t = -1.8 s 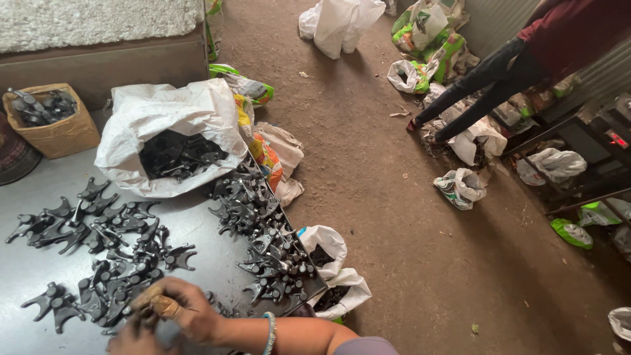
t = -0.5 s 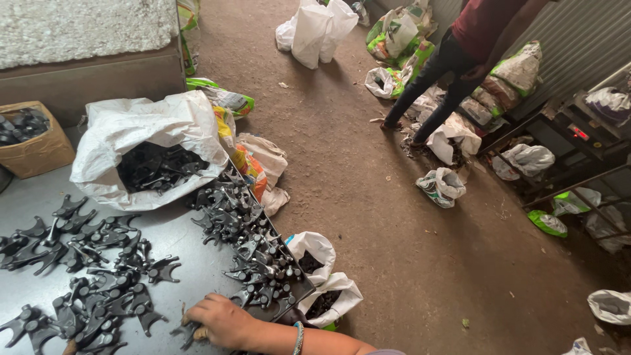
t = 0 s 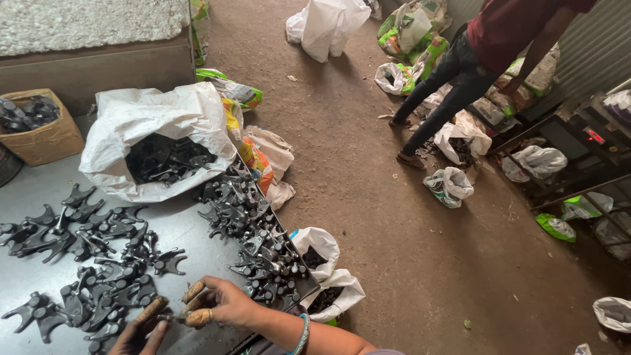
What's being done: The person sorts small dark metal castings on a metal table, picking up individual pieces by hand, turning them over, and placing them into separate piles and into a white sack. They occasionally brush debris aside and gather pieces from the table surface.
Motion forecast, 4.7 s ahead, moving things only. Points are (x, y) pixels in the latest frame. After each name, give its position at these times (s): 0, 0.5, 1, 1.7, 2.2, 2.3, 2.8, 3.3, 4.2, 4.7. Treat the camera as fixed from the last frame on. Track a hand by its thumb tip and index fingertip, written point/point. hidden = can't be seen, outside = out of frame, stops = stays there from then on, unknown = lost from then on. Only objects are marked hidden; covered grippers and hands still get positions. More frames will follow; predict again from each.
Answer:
dark metal fork casting: (172, 318) (180, 313) (167, 324) (163, 325) (123, 330) (111, 339) hidden hidden hidden hidden
dark metal fork casting: hidden hidden hidden hidden (141, 313) (141, 313) (171, 305) (211, 294) (168, 315) (205, 297)
handful of dark metal castings: hidden hidden hidden hidden hidden hidden outside (153, 334) (97, 349) (138, 337)
left hand: (167, 314)/(160, 294) (164, 307)/(163, 308) (162, 311)/(160, 320) (132, 319)/(145, 308) (98, 330)/(111, 316) (79, 336)/(94, 318) (97, 351)/outside (160, 327)/(143, 326) (110, 335)/(69, 326) (156, 329)/(133, 318)
right hand: (189, 316)/(184, 297) (190, 295)/(181, 302) (184, 327)/(184, 312) (178, 328)/(178, 311) (172, 329)/(171, 294) (157, 332)/(154, 295) (166, 323)/(168, 296) (219, 282)/(210, 274) (163, 332)/(158, 308) (217, 290)/(205, 268)

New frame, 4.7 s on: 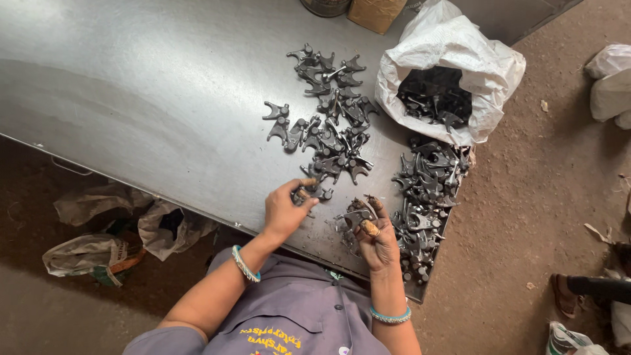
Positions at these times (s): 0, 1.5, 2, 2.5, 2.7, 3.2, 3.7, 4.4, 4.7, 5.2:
dark metal fork casting: (355, 217) (334, 231) (342, 229) (441, 223) (433, 218) hidden hidden hidden hidden hidden
dark metal fork casting: (357, 170) (357, 170) (357, 170) (357, 170) (357, 170) (355, 162) (364, 203) (353, 215) (358, 213) (341, 206)
handful of dark metal castings: (306, 195) (308, 222) (308, 210) (293, 194) (282, 190) (305, 191) (309, 191) (330, 214) (328, 209) (329, 209)
left hand: (318, 203)/(314, 182) (320, 226)/(312, 219) (322, 219)/(315, 211) (310, 198)/(311, 183) (302, 198)/(301, 177) (315, 203)/(309, 165) (325, 201)/(320, 178) (346, 211)/(341, 211) (343, 210)/(334, 204) (339, 206)/(332, 202)
right hand: (369, 224)/(372, 199) (331, 228)/(334, 223) (328, 241)/(339, 215) (427, 217)/(439, 209) (422, 212)/(434, 207) (345, 175)/(350, 155) (369, 216)/(376, 196) (366, 220)/(370, 202) (358, 221)/(365, 199) (353, 213)/(356, 204)

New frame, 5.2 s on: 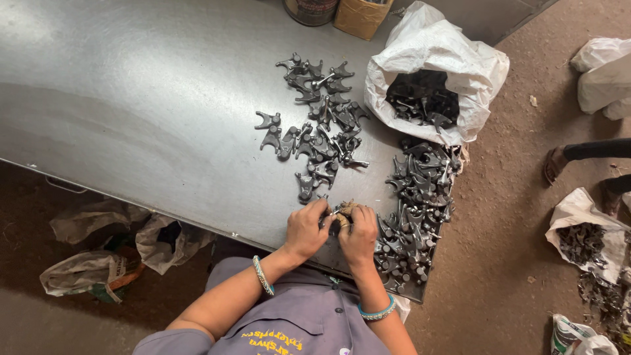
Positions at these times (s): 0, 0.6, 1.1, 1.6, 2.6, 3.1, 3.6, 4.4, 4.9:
handful of dark metal castings: (323, 219) (327, 215) (331, 217) (329, 215) (334, 234) (277, 194) (299, 207) (303, 214) (264, 201)
dark metal fork casting: hidden hidden hidden hidden (313, 197) (316, 202) (341, 218) (310, 209) hidden
left hand: (334, 215)/(327, 212) (334, 216)/(326, 212) (331, 219)/(329, 213) (333, 218)/(326, 213) (350, 232)/(351, 226) (283, 183)/(281, 176) (304, 194)/(307, 192) (296, 190)/(307, 199) (260, 173)/(274, 180)
right hand: (348, 221)/(351, 212) (348, 218)/(360, 211) (341, 217)/(349, 209) (398, 212)/(408, 207) (457, 227)/(464, 221) (313, 213)/(325, 198) (352, 210)/(348, 209) (327, 207)/(325, 201) (292, 205)/(303, 188)

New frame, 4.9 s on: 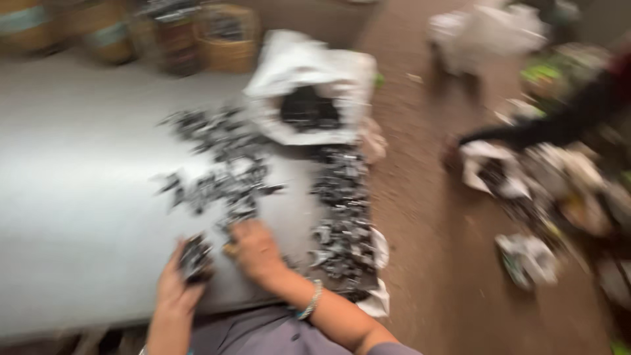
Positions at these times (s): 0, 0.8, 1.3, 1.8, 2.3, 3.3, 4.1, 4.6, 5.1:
dark metal fork casting: (172, 183) (172, 183) (172, 183) (193, 186) (199, 199) (211, 227) stops
dark metal fork casting: (180, 196) (180, 196) (180, 196) (200, 200) hidden hidden hidden hidden hidden
handful of dark metal castings: (195, 259) (260, 206) hidden hidden hidden hidden hidden hidden hidden
dark metal fork casting: (233, 231) (252, 261) (251, 254) (250, 254) (280, 236) (274, 235) (220, 237) hidden hidden
handful of dark metal castings: hidden hidden hidden hidden hidden hidden (221, 242) (237, 247) (248, 255)
left hand: (181, 233)/(198, 235) (247, 177)/(268, 181) (279, 146)/(266, 124) (218, 221)/(201, 169) (237, 233)/(215, 194) (261, 234)/(262, 240) (197, 223)/(215, 228) (220, 224)/(238, 230) (243, 228)/(256, 228)
right hand: (227, 251)/(232, 230) (257, 269)/(251, 251) (255, 258)/(253, 245) (253, 263)/(251, 248) (274, 247)/(278, 227) (293, 232)/(286, 227) (261, 224)/(242, 208) (284, 234)/(285, 214) (271, 227)/(272, 212)

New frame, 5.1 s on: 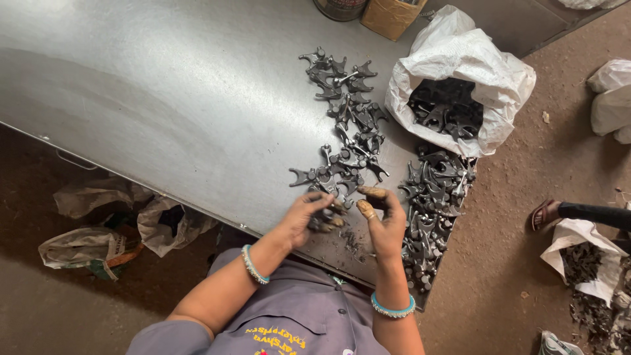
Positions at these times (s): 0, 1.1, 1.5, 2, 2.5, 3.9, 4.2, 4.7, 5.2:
shiny metal fork casting: hidden hidden (299, 163) (299, 163) (299, 163) (304, 179) (310, 180) (292, 189) hidden
handful of dark metal castings: (321, 218) (320, 225) (314, 211) (309, 207) (324, 229) (296, 182) (299, 186) (292, 192) (318, 204)
left hand: (330, 193)/(338, 198) (326, 206)/(333, 208) (314, 192)/(318, 199) (310, 188)/(311, 191) (330, 214)/(336, 211) (307, 197)/(305, 169) (316, 194)/(312, 174) (311, 190)/(308, 186) (330, 205)/(328, 193)
right hand: (354, 205)/(361, 193) (365, 213)/(362, 210) (349, 202)/(355, 192) (359, 218)/(367, 212) (361, 216)/(352, 218) (351, 227)/(364, 212) (365, 223)/(367, 205) (329, 204)/(340, 185) (379, 210)/(374, 200)

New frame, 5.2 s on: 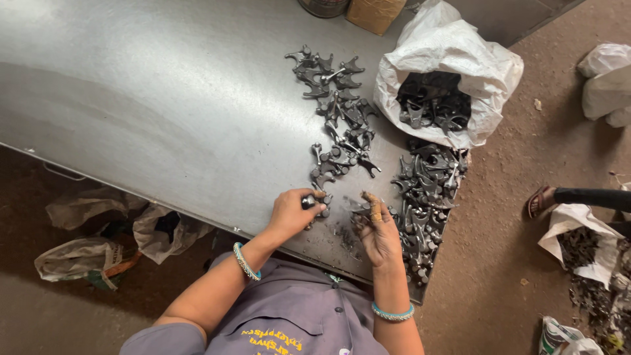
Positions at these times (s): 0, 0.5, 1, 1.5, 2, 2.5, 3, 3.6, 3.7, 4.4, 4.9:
handful of dark metal castings: (312, 204) (322, 214) (300, 189) (307, 192) (311, 215) (326, 224) (286, 206) (299, 211) (298, 213) (305, 213) (403, 129)
dark metal fork casting: hidden hidden hidden hidden (361, 213) (350, 204) (352, 200) (369, 217) (368, 217) (374, 217) (408, 224)
left hand: (323, 205)/(320, 193) (320, 185)/(332, 198) (311, 175)/(309, 165) (316, 185)/(315, 175) (323, 195)/(327, 187) (328, 196)/(340, 205) (293, 180)/(303, 180) (305, 188)/(314, 187) (304, 189)/(312, 188) (313, 188)/(320, 188) (413, 93)/(412, 105)
right hand: (373, 207)/(367, 197) (358, 211)/(356, 205) (323, 205)/(336, 191) (331, 233)/(339, 213) (371, 212)/(365, 205) (354, 204)/(350, 197) (340, 210)/(354, 194) (380, 216)/(375, 200) (380, 214)/(375, 205) (384, 217)/(384, 209) (398, 227)/(412, 218)

